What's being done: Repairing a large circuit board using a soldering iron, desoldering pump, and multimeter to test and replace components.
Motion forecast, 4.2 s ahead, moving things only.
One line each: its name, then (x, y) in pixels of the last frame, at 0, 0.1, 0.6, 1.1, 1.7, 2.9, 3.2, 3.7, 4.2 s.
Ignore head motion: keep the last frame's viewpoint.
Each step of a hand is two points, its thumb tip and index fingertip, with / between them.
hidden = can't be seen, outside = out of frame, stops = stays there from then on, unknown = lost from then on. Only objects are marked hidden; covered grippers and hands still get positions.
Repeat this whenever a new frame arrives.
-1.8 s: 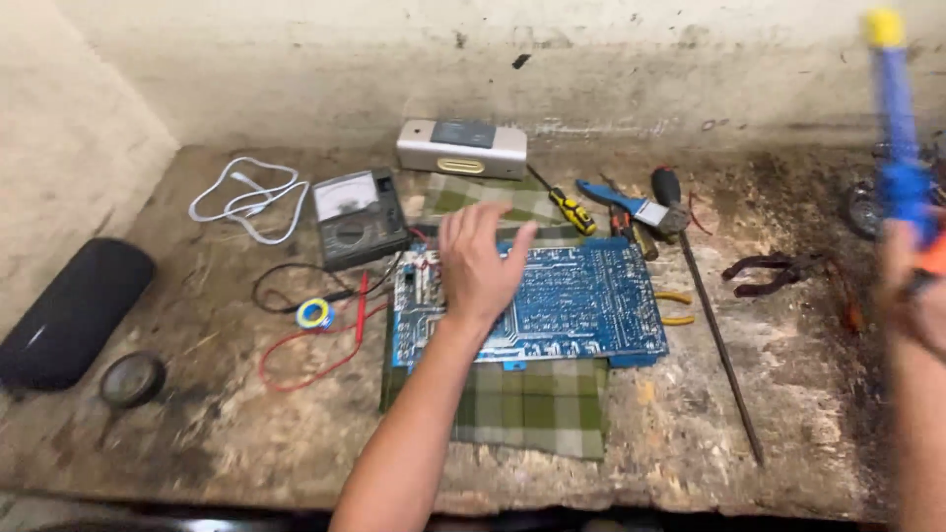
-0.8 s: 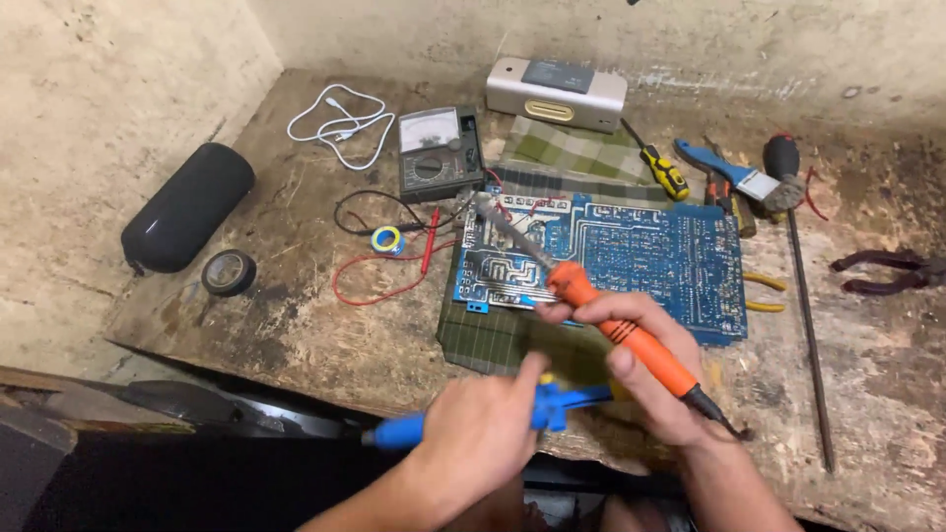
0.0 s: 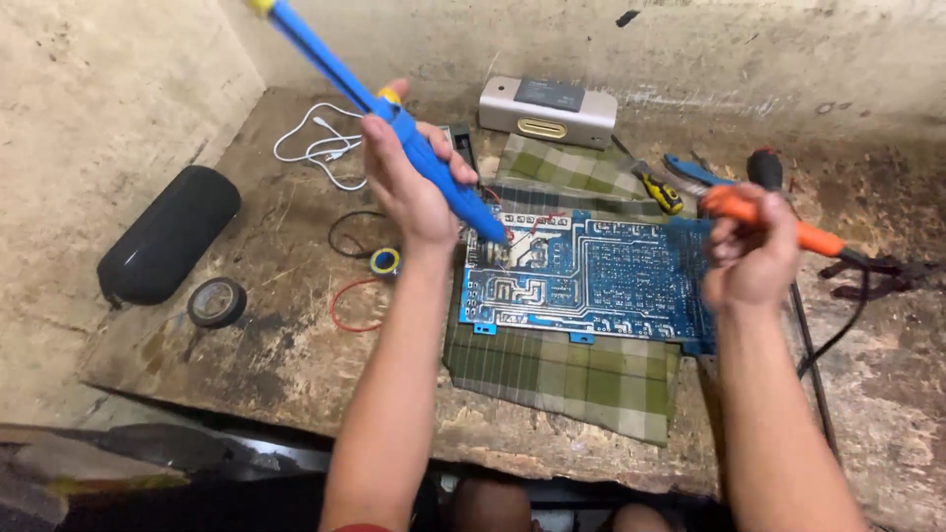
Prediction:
orange soldering iron: (735, 207) (707, 201) (671, 224) stops
blue and yellow desoldering pump: (396, 130) (401, 135) (414, 161) stops
left hand: (372, 126)/(409, 87) (381, 148)/(414, 112) (392, 179)/(426, 137) (397, 179)/(430, 140) (400, 176)/(432, 141) stops
right hand: (777, 193)/(743, 191) (744, 199)/(716, 195) (705, 209)/(680, 212) (696, 210)/(685, 215) (697, 209)/(686, 216) (705, 205)/(681, 215) (700, 206)/(677, 217) stops

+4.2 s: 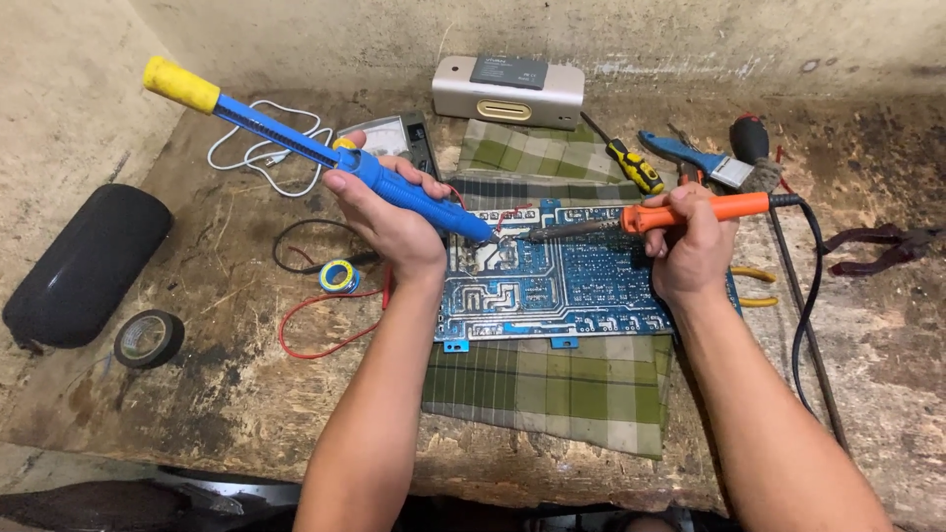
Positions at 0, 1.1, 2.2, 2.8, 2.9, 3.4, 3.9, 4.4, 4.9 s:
orange soldering iron: (647, 217) (646, 220) (708, 170) (645, 214) (617, 218) (597, 224) (623, 212) (683, 181) (709, 163)
blue and yellow desoldering pump: (341, 158) (354, 167) (504, 171) (540, 330) (545, 336) (509, 326) (558, 328) (528, 312) (413, 149)
left hand: (326, 180)/(364, 135) (339, 193)/(374, 138) (504, 244)/(477, 190) (546, 331)/(555, 300) (558, 324)/(562, 302) (506, 322)/(517, 302) (577, 309)/(587, 305) (583, 331)/(545, 292) (355, 141)/(415, 109)
right hand: (679, 193)/(666, 203) (678, 199)/(659, 209) (753, 165)/(711, 154) (679, 224)/(639, 186) (647, 237)/(615, 205) (638, 235)/(592, 206) (656, 227)/(625, 198) (728, 195)/(687, 164) (723, 174)/(708, 150)

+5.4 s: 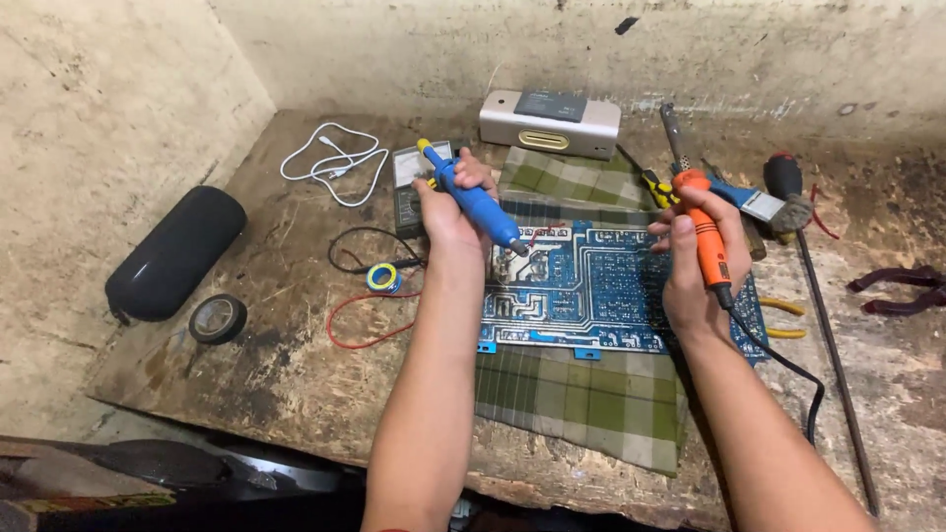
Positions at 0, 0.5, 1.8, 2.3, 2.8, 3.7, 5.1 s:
orange soldering iron: (695, 198) (732, 194) (853, 185) outside hidden hidden hidden
blue and yellow desoldering pump: (460, 186) (520, 163) (472, 315) (391, 323) (393, 333) (363, 187) (390, 199)
red multimeter probe: (425, 284) (425, 284) (425, 284) (425, 284) (425, 284) (597, 253) (529, 293)
left hand: (418, 178)/(465, 151) (506, 132)/(548, 143) (478, 342)/(484, 292) (413, 338)/(387, 316) (416, 335)/(401, 323) (334, 156)/(373, 164) (347, 179)/(386, 176)
right hand: (684, 213)/(687, 189) (740, 207)/(732, 184) (891, 178)/(872, 178) outside (821, 240)/(820, 228) (581, 230)/(548, 209) (493, 274)/(485, 257)

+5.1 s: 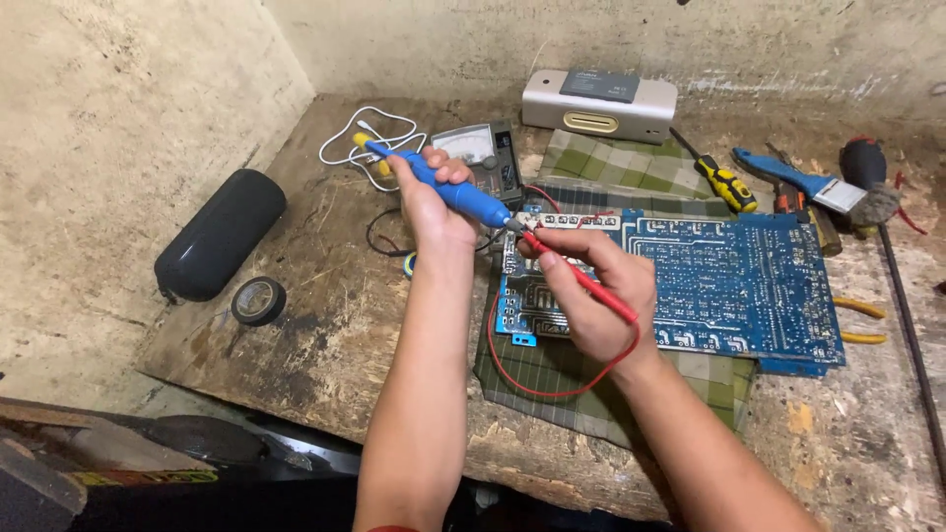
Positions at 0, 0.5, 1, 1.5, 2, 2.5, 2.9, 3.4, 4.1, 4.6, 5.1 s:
blue and yellow desoldering pump: (430, 177) (421, 186) (419, 184) (407, 187) (401, 190) (424, 186) (431, 189) (429, 186) (422, 191) (400, 158) (427, 148)
red multimeter probe: (579, 276) (560, 292) (584, 272) (560, 276) (614, 257) (555, 303) (546, 304) (569, 278) (652, 218) (661, 218) (556, 323)
left hand: (388, 155)/(427, 153) (382, 166)/(416, 167) (378, 163)/(412, 165) (375, 161)/(402, 170) (364, 170)/(396, 170) (390, 163)/(412, 169) (393, 167)/(421, 170) (397, 163)/(429, 165) (390, 172)/(422, 176) (370, 134)/(405, 133) (389, 126)/(454, 120)
right hand: (545, 253)/(536, 234) (540, 247)/(535, 228) (558, 240)/(547, 223) (551, 234)/(544, 215) (594, 219)/(594, 197) (521, 286)/(519, 259) (519, 291)/(509, 255) (542, 264)/(525, 239) (648, 199)/(626, 178) (632, 194)/(631, 172) (582, 258)/(577, 246)

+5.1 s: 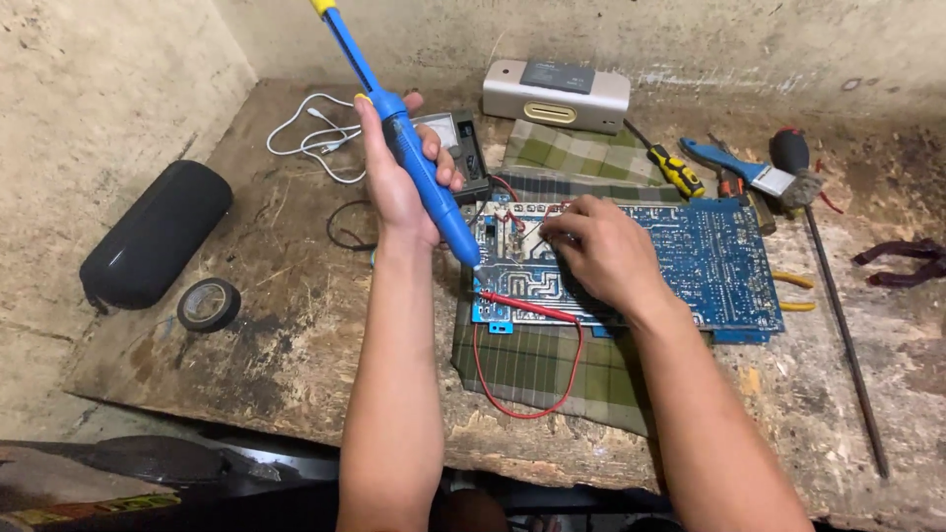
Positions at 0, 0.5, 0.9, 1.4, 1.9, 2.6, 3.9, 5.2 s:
blue and yellow desoldering pump: (396, 130) (393, 144) (367, 140) (426, 165) (446, 230) (436, 270) (430, 274) (550, 157)
left hand: (357, 106)/(422, 102) (344, 112)/(412, 111) (317, 127)/(376, 109) (374, 123)/(329, 139) (574, 214)/(567, 174) (547, 228)/(546, 221) (534, 252)/(528, 225) (817, 459)/(843, 357)
right hand: (550, 240)/(544, 229) (542, 248)/(543, 252) (503, 262)/(501, 251) (604, 189)/(594, 183) (586, 188)/(579, 181) (564, 206)/(561, 205) (550, 232)/(559, 247) (575, 204)/(543, 170)

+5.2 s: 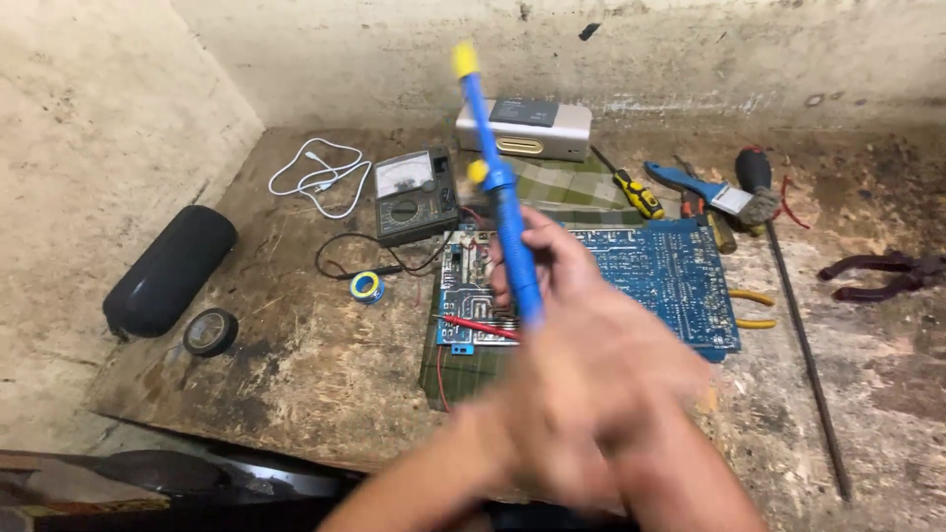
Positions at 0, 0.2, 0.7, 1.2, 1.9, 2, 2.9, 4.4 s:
blue and yellow desoldering pump: (501, 192) (520, 187) (484, 192) (390, 198) (416, 209) stops
large blue circuit board: (585, 290) (585, 290) (585, 290) (585, 290) (585, 290) (585, 290) (585, 290) (626, 257)
left hand: (650, 470)/(698, 378) (585, 398)/(612, 325) (484, 191)/(490, 178) (382, 171)/(416, 184) (427, 178)/(443, 193) (430, 182)/(440, 198) (422, 219)/(415, 203) (424, 221)/(415, 203)
right hand: (523, 235)/(500, 203) (538, 225)/(515, 203) (489, 262)/(492, 203) (479, 323)/(494, 324) (498, 279)/(490, 267) (500, 274)/(488, 265) (501, 265)/(520, 220) (546, 212)/(564, 201)

